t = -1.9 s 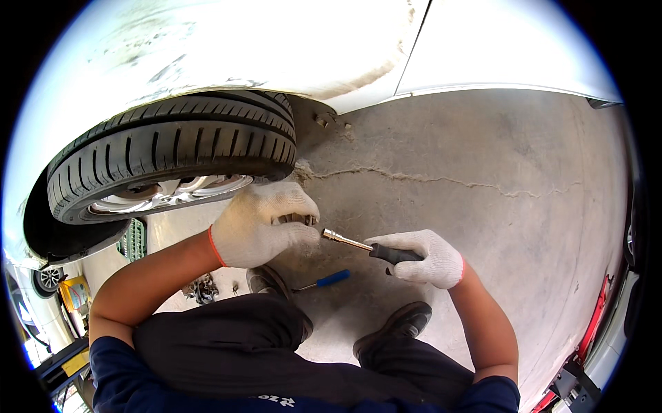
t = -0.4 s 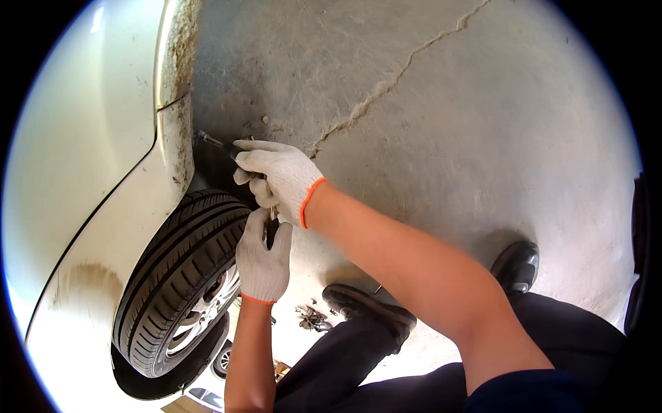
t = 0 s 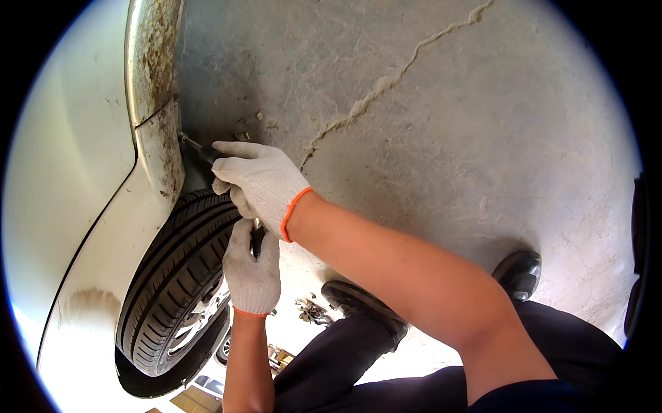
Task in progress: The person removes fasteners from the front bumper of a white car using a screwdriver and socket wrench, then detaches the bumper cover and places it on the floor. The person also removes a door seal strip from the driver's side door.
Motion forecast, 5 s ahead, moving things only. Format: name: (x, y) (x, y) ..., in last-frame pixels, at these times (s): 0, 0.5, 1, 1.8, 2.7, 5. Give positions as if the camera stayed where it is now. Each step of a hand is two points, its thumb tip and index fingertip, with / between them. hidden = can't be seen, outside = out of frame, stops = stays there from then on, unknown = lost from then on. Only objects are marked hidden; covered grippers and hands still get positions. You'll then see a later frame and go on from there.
black-handled socket driver: (209, 155) (212, 154) (195, 156) (204, 150) (207, 151) (235, 134)
chrome ratchet wrench with black grip: (258, 227) (247, 231) (233, 248) hidden (262, 200) (279, 191)
left hand: (271, 233)/(257, 227) (256, 243)/(245, 229) (251, 230)/(223, 210) (282, 186)/(266, 172) (275, 180)/(269, 184) (288, 190)/(283, 194)
right hand: (218, 164)/(220, 148) (225, 153)/(226, 160) (202, 177)/(199, 172) (212, 174)/(205, 146) (212, 158)/(218, 162) (233, 135)/(227, 146)

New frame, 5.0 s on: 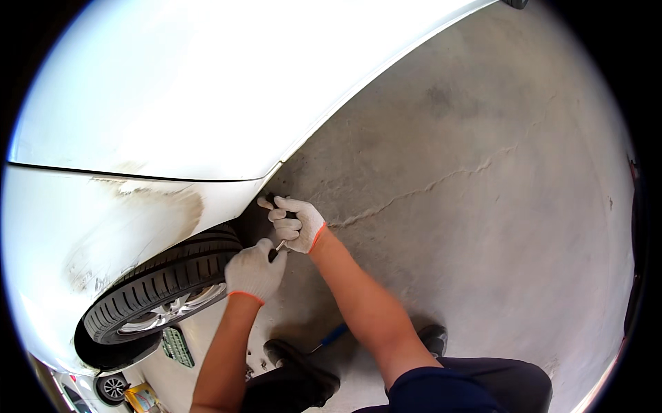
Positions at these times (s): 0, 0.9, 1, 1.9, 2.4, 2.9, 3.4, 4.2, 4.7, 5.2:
black-handled socket driver: (271, 200) (268, 200) (272, 200) (259, 204) (264, 199) (261, 201) (261, 203) (257, 204) (260, 200) (267, 196)
left hand: (284, 250)/(275, 253) (286, 244)/(279, 251) (290, 242)/(284, 243) (300, 236)/(294, 234) (286, 242)/(277, 237) (272, 252)/(259, 251) (302, 235)/(297, 234) (301, 240)/(296, 238) (278, 246)/(271, 244) (279, 250)/(269, 249)
right hand: (272, 200)/(261, 204) (265, 202)/(262, 207) (260, 204)/(261, 204) (257, 210)/(264, 200) (262, 205)/(261, 204) (265, 200)/(254, 205) (259, 212)/(266, 208) (258, 214)/(266, 210) (259, 204)/(258, 207) (265, 201)/(257, 205)

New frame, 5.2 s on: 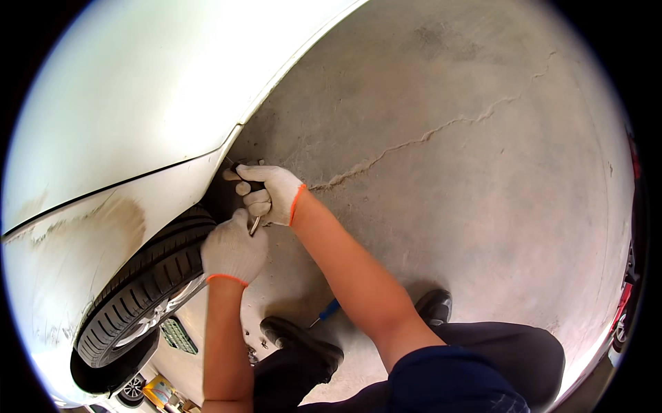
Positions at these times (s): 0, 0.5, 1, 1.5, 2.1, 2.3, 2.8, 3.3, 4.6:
black-handled socket driver: (237, 167) (227, 175) (236, 169) (236, 168) (221, 182) (236, 170) (225, 182) (219, 179) (237, 241)
chrome ratchet wrench with black grip: (254, 226) (253, 224) (252, 223) (252, 225) (251, 225) (250, 225) (245, 229) (241, 231) (325, 251)
left hand: (260, 225)/(249, 225) (286, 202)/(280, 200) (260, 218)/(248, 219) (249, 229)/(243, 224) (276, 204)/(274, 202) (253, 229)/(244, 224) (280, 197)/(278, 190) (248, 230)/(239, 228) (255, 221)/(274, 222)
right hand: (235, 173)/(227, 180) (230, 186)/(240, 178) (232, 180)/(233, 187) (236, 168)/(230, 175) (223, 186)/(232, 182) (241, 165)/(229, 174) (230, 182)/(233, 178) (221, 182)/(220, 191) (284, 200)/(283, 183)

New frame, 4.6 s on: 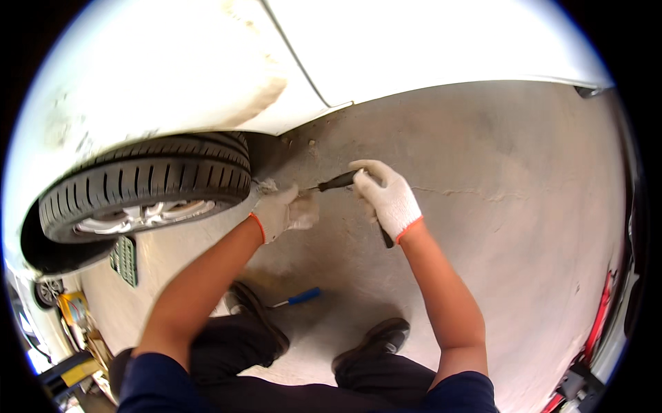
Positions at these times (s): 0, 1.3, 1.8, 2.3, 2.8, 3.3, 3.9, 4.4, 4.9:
black-handled socket driver: (329, 184) (296, 238) (295, 248) (275, 281) (287, 284) (219, 266) (202, 268) (273, 269) (262, 271)
chrome ratchet wrench with black grip: (384, 229) (389, 261) (379, 263) (374, 266) (368, 269) stops
left hand: (295, 187)/(308, 198) (277, 391)/(267, 366) (275, 395)/(266, 370) (227, 289)/(235, 276) (275, 277)/(277, 277) (273, 266)/(278, 256) (267, 260)/(263, 250) (218, 236)/(232, 249) (239, 247)/(250, 258)
right hand: (357, 181)/(355, 169) (362, 215)/(360, 217) (351, 218)/(355, 223) (360, 234)/(367, 233) (314, 284)/(324, 278) (288, 271)/(291, 263) (285, 270)/(290, 261) (297, 282)/(309, 286) (295, 284)/(306, 283)

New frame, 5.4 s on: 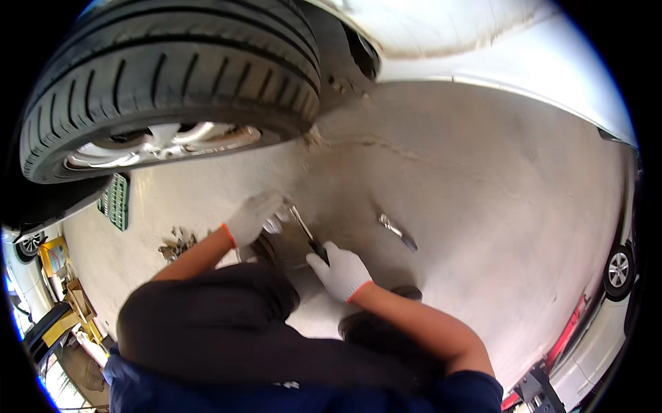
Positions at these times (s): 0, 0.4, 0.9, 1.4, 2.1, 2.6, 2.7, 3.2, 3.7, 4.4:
black-handled socket driver: (311, 239) (317, 228) (320, 235) (311, 273) (333, 222) (328, 241) (328, 240) (336, 235) (328, 244) (328, 244)
left hand: (276, 208)/(285, 212) (286, 227)/(290, 216) (291, 218)/(297, 221) (251, 188)/(263, 193) (266, 210)/(275, 210) (295, 237)/(305, 227) (295, 238)/(305, 227) (277, 234)/(275, 232) (327, 176)/(331, 168) (344, 167)/(349, 145)
right hand: (311, 257)/(326, 257) (328, 241)/(337, 234) (313, 245)/(326, 243) (311, 273)/(312, 263) (340, 235)/(349, 233) (329, 249)/(335, 240) (328, 248)/(334, 239) (345, 249)/(352, 235) (442, 94)/(403, 78) (410, 48)/(383, 36)

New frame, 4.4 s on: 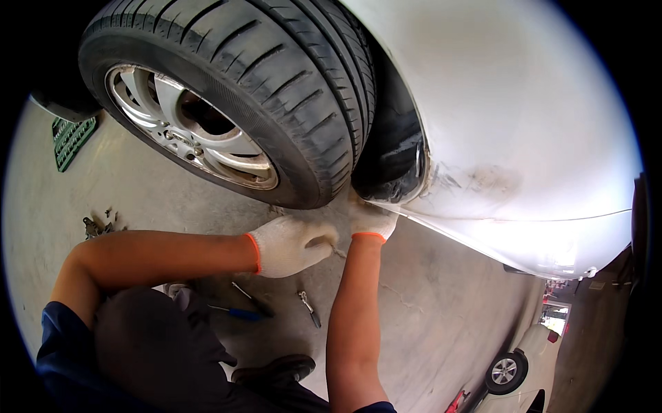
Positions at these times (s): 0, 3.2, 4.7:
left hand: (327, 252)/(333, 237) (406, 209)/(404, 193) unknown
right hand: (397, 185)/(383, 164) (419, 300)/(418, 290) (580, 300)/(581, 304)

